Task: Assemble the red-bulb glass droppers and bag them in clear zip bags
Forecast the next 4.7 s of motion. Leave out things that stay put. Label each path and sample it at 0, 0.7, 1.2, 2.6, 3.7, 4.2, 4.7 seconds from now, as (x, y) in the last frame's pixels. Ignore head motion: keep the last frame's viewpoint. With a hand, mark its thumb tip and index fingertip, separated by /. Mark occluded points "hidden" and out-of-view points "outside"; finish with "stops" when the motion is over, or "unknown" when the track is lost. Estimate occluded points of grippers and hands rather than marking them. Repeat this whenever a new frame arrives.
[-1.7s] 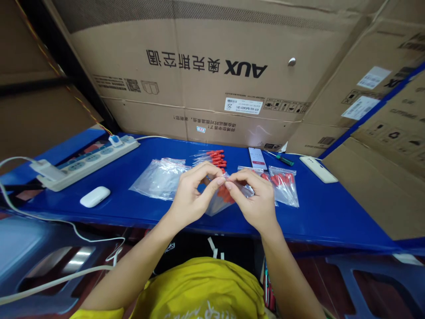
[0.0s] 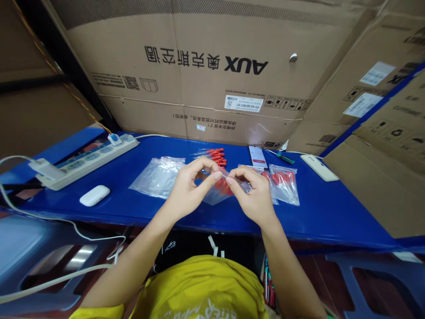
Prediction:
left hand: (224, 174)/(219, 176) (223, 176)/(221, 178) (225, 179)/(221, 185) (220, 176)/(217, 179) (224, 177)/(220, 180) (221, 171)/(219, 176) (218, 164)/(219, 166)

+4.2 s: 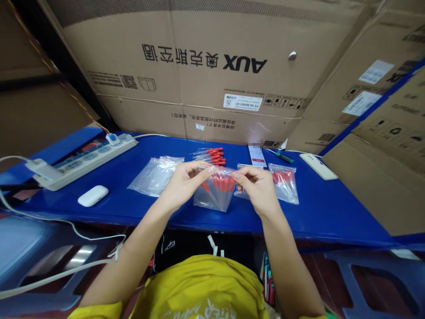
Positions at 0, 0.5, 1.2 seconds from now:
clear zip bag of red-bulb droppers: (215, 189) (221, 186) (274, 184)
left hand: (220, 171)/(218, 176) (217, 163)/(218, 165) (171, 171)/(166, 160)
right hand: (230, 174)/(234, 183) (228, 176)/(229, 176) (276, 173)/(284, 170)

